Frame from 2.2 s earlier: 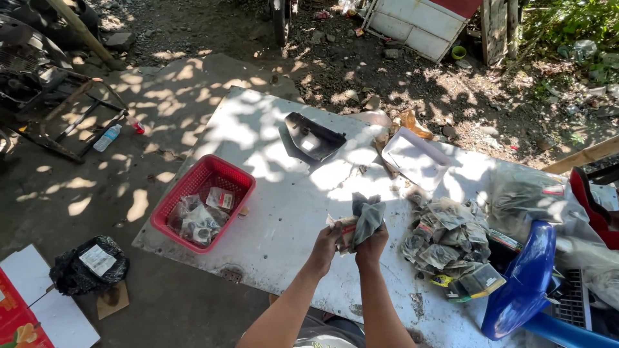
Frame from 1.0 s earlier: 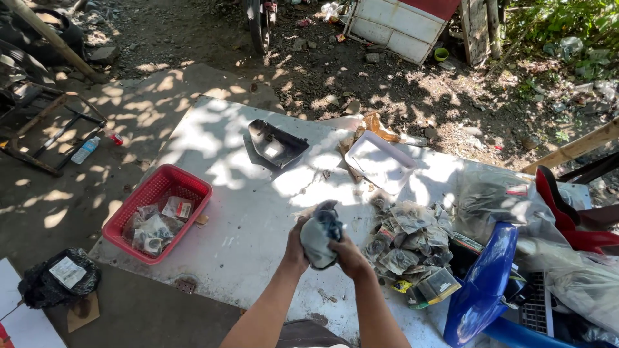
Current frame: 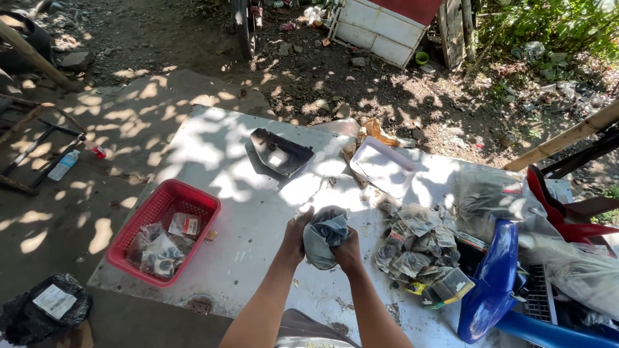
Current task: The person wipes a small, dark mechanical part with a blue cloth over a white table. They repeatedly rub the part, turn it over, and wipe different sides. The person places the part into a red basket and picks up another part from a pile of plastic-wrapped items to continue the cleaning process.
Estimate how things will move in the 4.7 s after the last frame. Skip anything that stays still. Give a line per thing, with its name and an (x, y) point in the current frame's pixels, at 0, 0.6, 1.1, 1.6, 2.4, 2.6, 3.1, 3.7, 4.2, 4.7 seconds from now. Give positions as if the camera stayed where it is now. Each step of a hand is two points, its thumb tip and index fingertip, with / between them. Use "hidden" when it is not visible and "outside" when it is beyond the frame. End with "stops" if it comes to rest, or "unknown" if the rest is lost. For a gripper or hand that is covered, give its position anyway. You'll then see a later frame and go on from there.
blue-grey cloth: (326, 237) (337, 218) (353, 221) (347, 226) (343, 225) (346, 225) (353, 223) (340, 233) (356, 239) (335, 244)
small bagged part with red-white label: (323, 229) (317, 225) (333, 225) (333, 223) (327, 218) (326, 217) (322, 214) (324, 226) (326, 231) (318, 227)
left hand: (312, 206)/(313, 219) (331, 215)/(328, 217) (342, 205)/(342, 209) (345, 205)/(331, 189) (335, 213)/(330, 219) (335, 215)/(331, 220) (321, 201)/(315, 212) (326, 215)/(327, 221) (320, 211)/(319, 219) (327, 223)/(331, 223)
right hand: (326, 237)/(326, 233) (330, 222)/(333, 228) (384, 243)/(385, 246) (360, 233)/(358, 234) (349, 215)/(347, 215) (354, 217)/(352, 215) (369, 222)/(371, 215) (340, 217)/(343, 226) (358, 221)/(360, 229) (335, 234)/(337, 236)

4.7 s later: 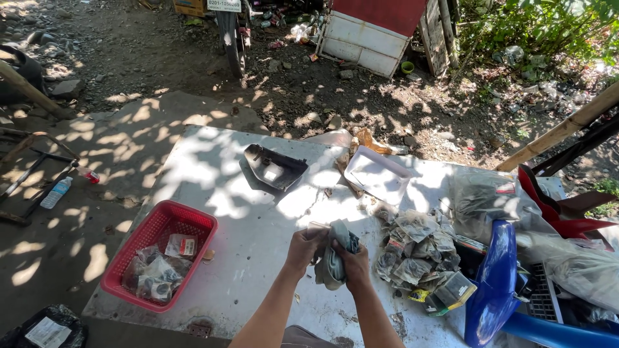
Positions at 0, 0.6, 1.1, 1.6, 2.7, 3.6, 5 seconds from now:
blue-grey cloth: (336, 253) (334, 249) (339, 254) (352, 254) (320, 258) (283, 257) (292, 302)
small bagged part with red-white label: (317, 238) (315, 237) (318, 233) (331, 232) (298, 234) (266, 238) (265, 265)
left hand: (326, 233)/(330, 232) (314, 228)/(326, 227) (313, 224)/(320, 218) (328, 228)/(332, 222) (292, 230)/(314, 226) (273, 238)/(277, 240) (255, 259)/(259, 263)
right hand: (334, 244)/(337, 245) (333, 241)/(333, 239) (343, 243)/(340, 245) (364, 239)/(357, 246) (320, 250)/(316, 252) (281, 246)/(281, 249) (290, 273)/(285, 259)

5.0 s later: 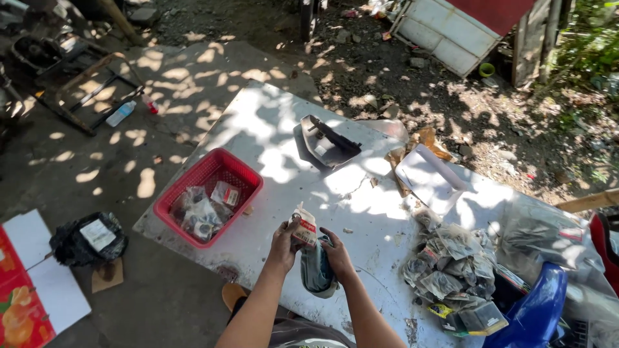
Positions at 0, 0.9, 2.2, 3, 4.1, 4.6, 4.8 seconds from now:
blue-grey cloth: (317, 268) (221, 244) (198, 231) (222, 239) (368, 307) (390, 303) (412, 295)
small bagged part with red-white label: (304, 227) (210, 205) (184, 196) stops
left hand: (295, 219)/(296, 224) (203, 212)/(204, 212) (177, 210)/(181, 209) (214, 210)/(220, 222) (359, 288)/(360, 293) (387, 280)/(390, 285) (409, 271)/(413, 278)
right hand: (322, 242)/(319, 228) (218, 215)/(223, 212) (193, 207)/(201, 205) (234, 214)/(232, 217) (377, 303)/(389, 305) (408, 296)/(400, 305) (434, 287)/(432, 288)

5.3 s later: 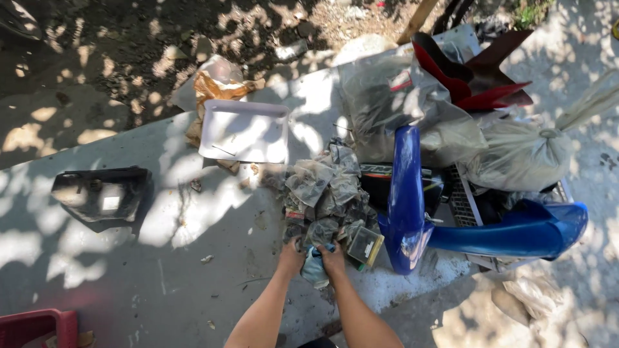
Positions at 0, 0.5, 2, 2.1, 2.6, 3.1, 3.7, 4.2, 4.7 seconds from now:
blue-grey cloth: (314, 268) (317, 259) (191, 317) (194, 329) outside outside (193, 338) (242, 297) (211, 320)
small dark part in clear labeled bag: (322, 232) (320, 230) (183, 290) (187, 306) hidden hidden hidden (205, 301) (196, 290)
left hand: (305, 252)/(300, 237) (310, 241)/(306, 234) (130, 335)/(163, 302) outside/(172, 315) outside/(125, 322) outside/(148, 333) outside/(178, 314) (139, 347)/(162, 304) (188, 328)/(189, 301)
right hand: (320, 246)/(333, 241) (323, 234)/(328, 236) (183, 323)/(204, 281) (192, 319)/(192, 307) (177, 347)/(185, 311) (176, 344)/(182, 336) outside/(195, 298) (251, 281)/(251, 259) (196, 337)/(204, 306)

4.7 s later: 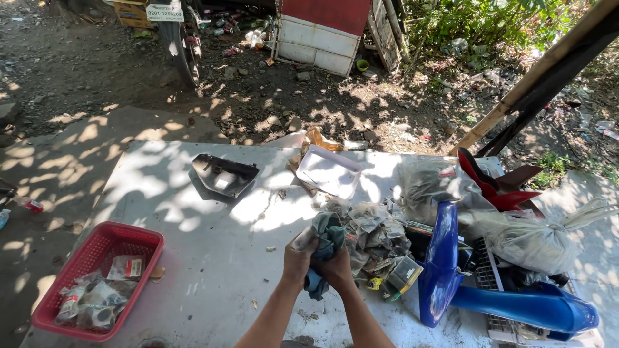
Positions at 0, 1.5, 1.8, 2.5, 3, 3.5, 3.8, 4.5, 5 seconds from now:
blue-grey cloth: (324, 249) (337, 259) (337, 259) (333, 259) (346, 272) (346, 285) (341, 283) (336, 288) (331, 284)
small dark part in clear labeled bag: (304, 240) (319, 243) (318, 245) (317, 248) (333, 253) (329, 255) (321, 255) (318, 262) (313, 263)
left hand: (317, 242)/(315, 231) (318, 236)/(321, 232) (325, 238)/(327, 236) (320, 243)/(317, 243) (337, 248)/(333, 255) (330, 245)/(330, 249) (319, 249)/(323, 251) (323, 254)/(328, 252) (309, 256)/(320, 255)
right hand: (312, 258)/(321, 240) (343, 248)/(341, 245) (331, 259)/(336, 251) (333, 256)/(336, 249) (364, 244)/(354, 260) (349, 252)/(348, 259) (343, 249)/(342, 258) (337, 256)/(334, 261) (318, 260)/(325, 258)

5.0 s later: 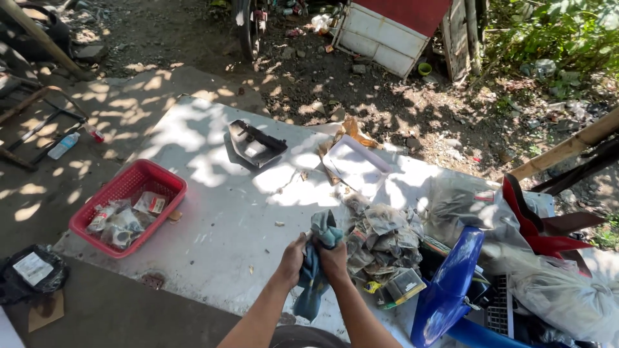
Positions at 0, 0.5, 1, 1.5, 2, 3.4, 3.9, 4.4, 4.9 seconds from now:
blue-grey cloth: (317, 263) (311, 268) (315, 259) (311, 267) (304, 280) (156, 292) (156, 267) (143, 236) (128, 221)
small dark part in clear labeled bag: (303, 236) (298, 236) (293, 235) (294, 238) (280, 239) (123, 249) (121, 239) (111, 213) (104, 212)
left hand: (303, 231)/(314, 234) (296, 225)/(311, 232) (280, 226)/(288, 224) (294, 236)/(298, 234) (271, 236)/(272, 227) (109, 263)/(106, 248) (107, 250)/(102, 246) (95, 220)/(94, 217) (87, 226)/(95, 222)
right hand: (310, 236)/(319, 238) (293, 243)/(306, 242) (337, 226)/(319, 234) (319, 246)/(318, 238) (308, 235)/(297, 252) (142, 249)/(141, 247) (133, 238)/(140, 238) (125, 210)/(131, 211) (105, 203)/(114, 200)

